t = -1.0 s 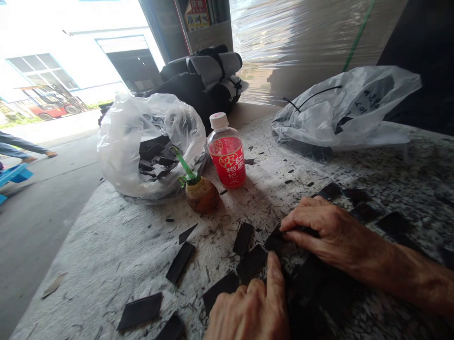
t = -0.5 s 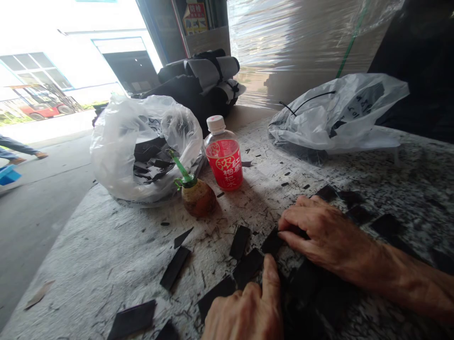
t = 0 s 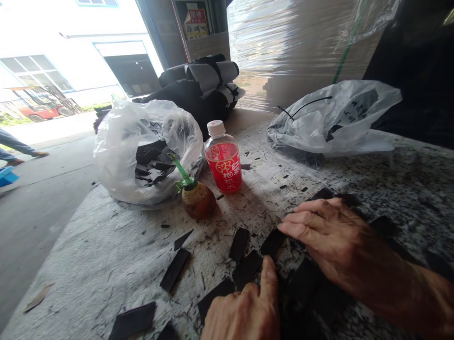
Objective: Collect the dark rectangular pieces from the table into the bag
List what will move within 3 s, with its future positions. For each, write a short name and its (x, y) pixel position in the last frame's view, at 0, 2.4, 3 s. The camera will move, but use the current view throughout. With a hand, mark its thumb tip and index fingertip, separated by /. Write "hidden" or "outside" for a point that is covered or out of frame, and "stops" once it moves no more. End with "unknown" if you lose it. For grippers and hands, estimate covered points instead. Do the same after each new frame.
right hand: (297, 231)/(278, 230) outside unknown

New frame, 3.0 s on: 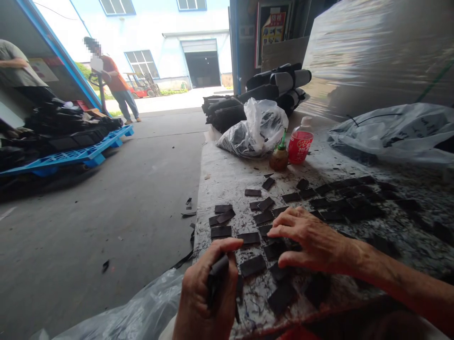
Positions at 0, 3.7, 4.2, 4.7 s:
bunch of black fabric strips: (217, 277) hidden hidden (289, 299)
dark rectangular piece: hidden (336, 232) (328, 232) (333, 287)
right hand: (279, 257)/(270, 239) (346, 239)/(340, 235) (335, 238)/(335, 236) (342, 286)/(345, 288)

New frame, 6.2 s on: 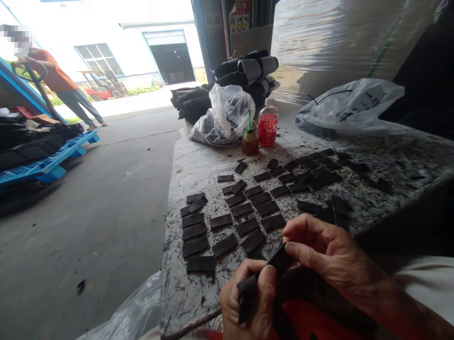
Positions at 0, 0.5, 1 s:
bunch of black fabric strips: (247, 294) (240, 288) (240, 286)
dark rectangular piece: (280, 260) (273, 255) (273, 252)
right hand: (284, 245)/(286, 241) (271, 254)/(279, 264) (267, 259)/(277, 271)

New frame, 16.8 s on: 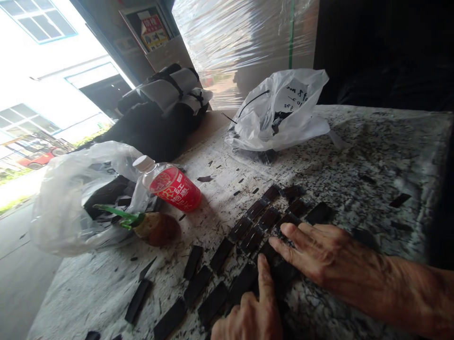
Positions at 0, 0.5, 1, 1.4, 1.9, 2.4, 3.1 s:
right hand: (305, 250)/(273, 243) (306, 244)/(274, 245) (306, 251)/(273, 253) (299, 255)/(272, 247) (312, 257)/(289, 259) (332, 204)/(320, 218) (315, 275)/(297, 257)

